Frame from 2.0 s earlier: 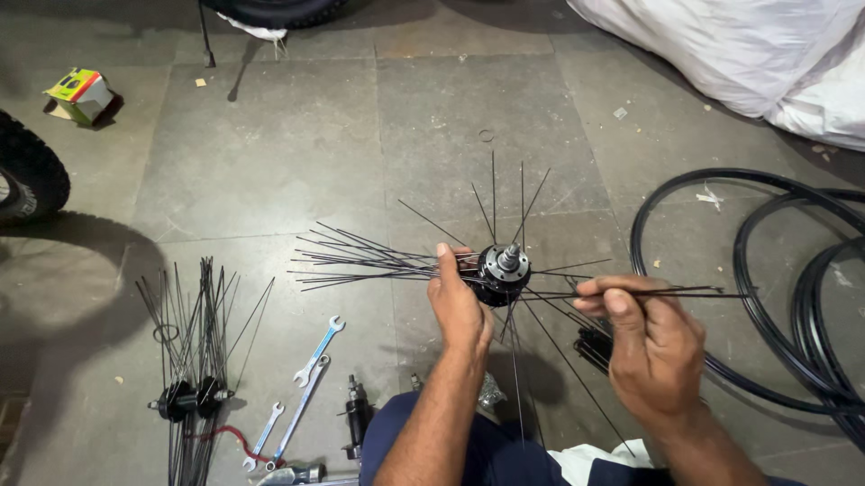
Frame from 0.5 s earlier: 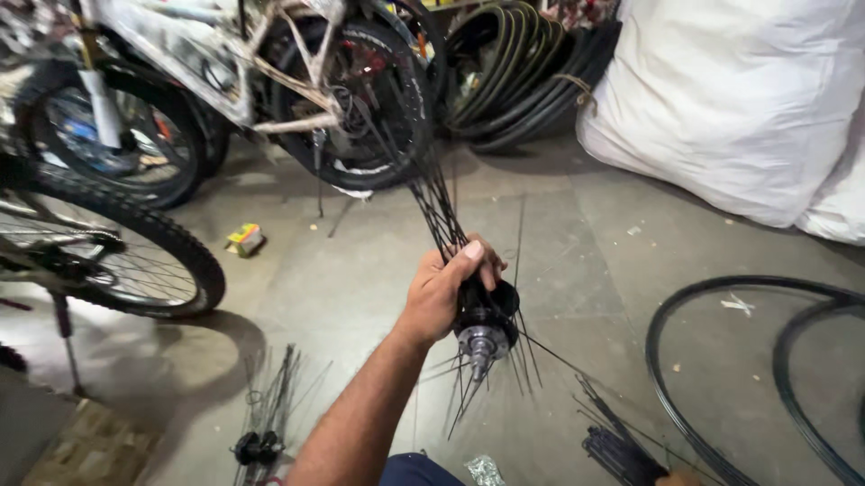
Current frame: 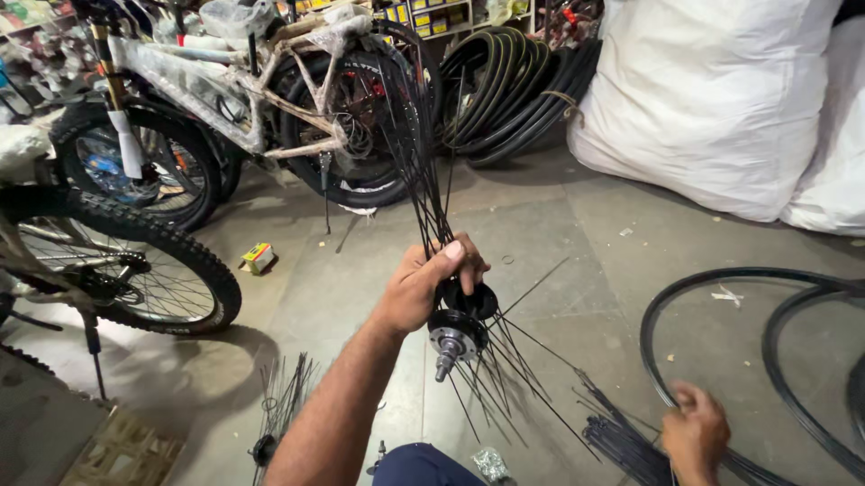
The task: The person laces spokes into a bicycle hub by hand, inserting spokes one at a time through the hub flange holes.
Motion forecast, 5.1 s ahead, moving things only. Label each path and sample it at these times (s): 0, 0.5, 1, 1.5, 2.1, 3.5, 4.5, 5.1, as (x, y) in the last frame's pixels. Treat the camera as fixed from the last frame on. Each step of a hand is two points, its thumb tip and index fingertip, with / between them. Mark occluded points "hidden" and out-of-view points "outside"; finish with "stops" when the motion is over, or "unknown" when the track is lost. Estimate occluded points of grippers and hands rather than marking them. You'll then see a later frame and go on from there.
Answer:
black hub laced with spokes: (461, 321) (466, 358) (457, 344) (406, 345) (347, 383) (305, 411) (263, 450) (269, 447)
left hand: (456, 244)/(464, 286) (473, 268)/(474, 316) (457, 258)/(470, 301) (399, 252)/(412, 294) (376, 311)/(377, 328) (319, 378)/(309, 383) (303, 409)/(274, 411) (387, 472)/(372, 457)
right hand: (674, 405)/(680, 388) (528, 351)/(519, 322) (543, 388)/(529, 359) (420, 428)/(426, 353) (426, 299)/(414, 262) outside (479, 453)/(484, 430) (664, 452)/(698, 464)

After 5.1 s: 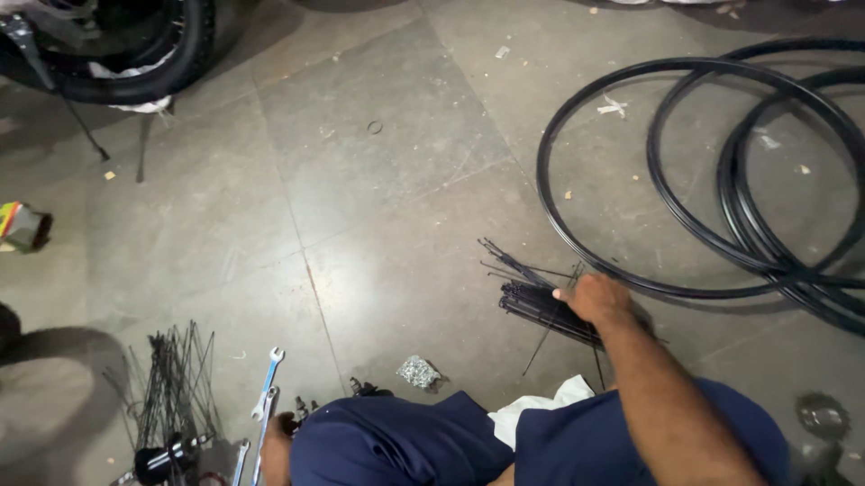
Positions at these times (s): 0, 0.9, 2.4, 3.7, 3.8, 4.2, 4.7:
black bicycle hub: (299, 416) (265, 350) (396, 300) (387, 304) (389, 303) (412, 328) (413, 331)
handful of black spokes: hidden (555, 298) (490, 295) (494, 293) (478, 308) (456, 313) (464, 318)
left hand: (309, 418)/(288, 408) (252, 318)/(259, 325) (410, 274)/(407, 276) (398, 275)/(397, 279) (398, 274)/(398, 277) (439, 326)/(438, 288) (440, 329)/(437, 300)
right hand: (556, 293)/(583, 290) (541, 303)/(550, 280) (475, 295)/(473, 297) (474, 302)/(467, 306) (464, 313)/(454, 317) (454, 329)/(446, 321) (453, 339)/(450, 335)

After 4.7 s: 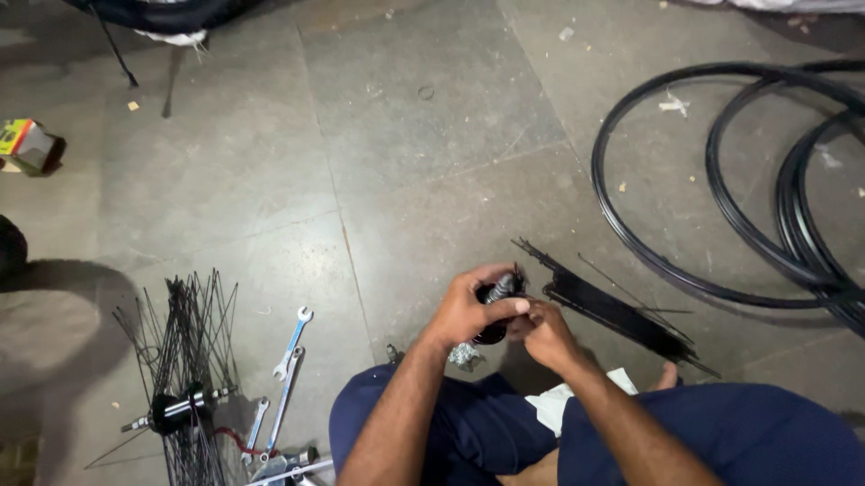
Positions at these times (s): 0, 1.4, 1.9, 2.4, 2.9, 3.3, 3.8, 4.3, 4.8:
black bicycle hub: (495, 304) (468, 271) (471, 273) (451, 236) (439, 236) (435, 241) (435, 243) stops
handful of black spokes: (523, 300) (595, 234) (525, 251) (601, 297) (576, 319) (528, 313) (535, 305) (589, 249) (546, 256)
left hand: (522, 305)/(517, 275) (470, 258)/(470, 240) (476, 261)/(478, 247) (451, 209)/(458, 196) (441, 216)/(448, 202) (436, 220)/(444, 207) (437, 225)/(444, 209) stops
right hand: (510, 320)/(506, 316) (561, 215)/(541, 227) (504, 232)/(505, 226) (564, 268)/(554, 281) (544, 305)/(537, 320) (497, 302)/(493, 301) (509, 292)/(502, 295) (551, 229)/(538, 225) (502, 238)/(500, 226)

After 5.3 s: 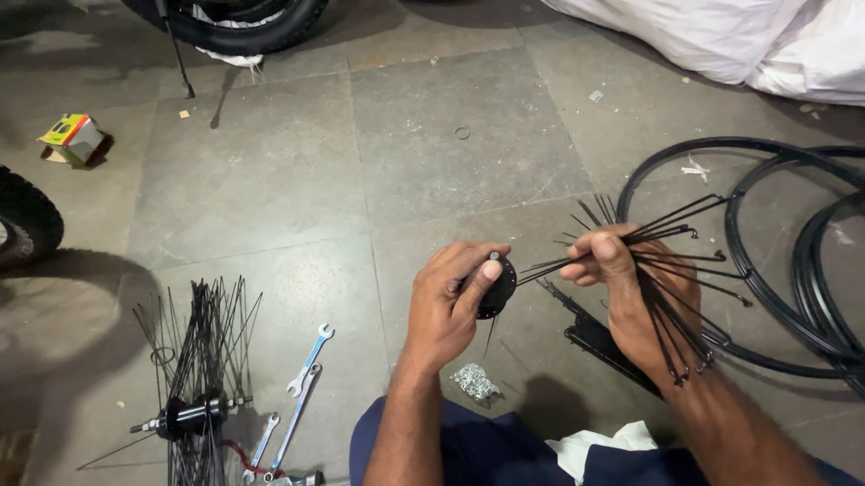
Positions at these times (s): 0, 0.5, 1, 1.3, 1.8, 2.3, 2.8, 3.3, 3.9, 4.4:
handful of black spokes: (641, 261) (614, 276) (624, 258) (602, 279) (653, 250) (640, 263) (645, 253) (604, 266) (598, 254) (583, 341)
left hand: (497, 263)/(503, 248) (491, 261)/(500, 247) (491, 260)/(500, 249) (489, 259)/(501, 248) (481, 256)/(493, 247) (483, 256)/(495, 249) (482, 260)/(497, 256) (487, 262)/(501, 257) (493, 270)/(508, 263) (503, 267)/(510, 253)
right hand: (604, 235)/(584, 246) (569, 257)/(564, 258) (586, 229)/(568, 245) (557, 257)/(550, 259) (607, 217)/(588, 232) (601, 224)/(584, 234) (594, 219)/(575, 220) (555, 247)/(551, 240) (569, 227)/(560, 230) (569, 343)/(560, 337)

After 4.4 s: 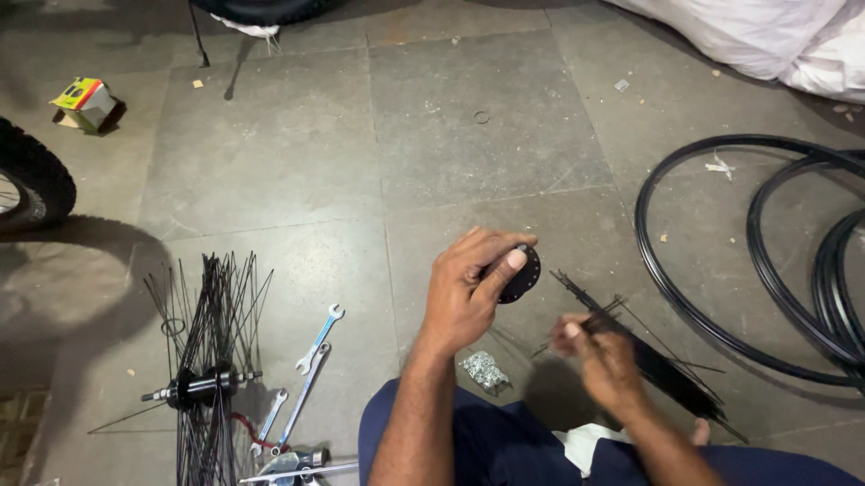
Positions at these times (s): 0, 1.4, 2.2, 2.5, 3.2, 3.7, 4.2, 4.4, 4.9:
black bicycle hub: (515, 273) (497, 278) (496, 276) (494, 275) (497, 275) (493, 273) (495, 274) (497, 273) (493, 266)
handful of black spokes: (589, 332) (615, 280) (624, 251) (604, 251) (638, 242) (671, 242) (633, 240) (590, 264) (569, 350)
left hand: (523, 254)/(530, 240) (520, 261)/(502, 252) (513, 257)/(499, 247) (512, 255)/(499, 245) (510, 255)/(501, 243) (498, 250)/(495, 236) (503, 251)/(500, 236) (504, 250)/(501, 236) (494, 242)/(497, 228)
right hand: (575, 334)/(565, 327) (593, 263)/(572, 273) (590, 231)/(561, 255) (585, 228)/(562, 251) (611, 215)/(575, 247) (637, 216)/(600, 237) (601, 216)/(572, 238) (563, 239)/(558, 256) (556, 341)/(549, 345)

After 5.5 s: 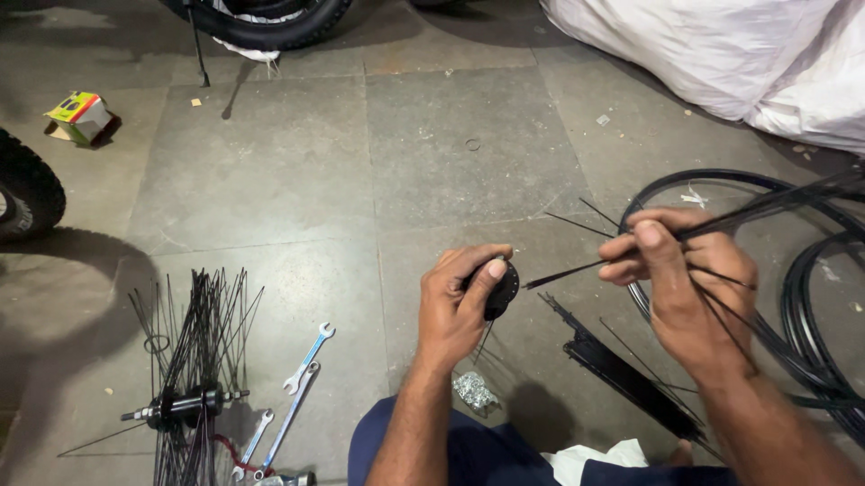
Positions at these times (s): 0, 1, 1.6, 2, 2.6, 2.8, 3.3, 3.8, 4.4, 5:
handful of black spokes: (681, 242) (621, 208) (619, 211) (614, 212) (628, 205) (627, 206) (571, 259) (618, 222) (589, 316) (712, 275)
right hand: (651, 225)/(635, 222) (589, 219)/(577, 214) (589, 206)/(582, 194) (575, 208)/(571, 211) (594, 205)/(584, 196) (594, 200)/(586, 190) (530, 244)/(543, 246) (587, 190)/(568, 206) (582, 298)/(558, 311) (670, 269)/(656, 267)

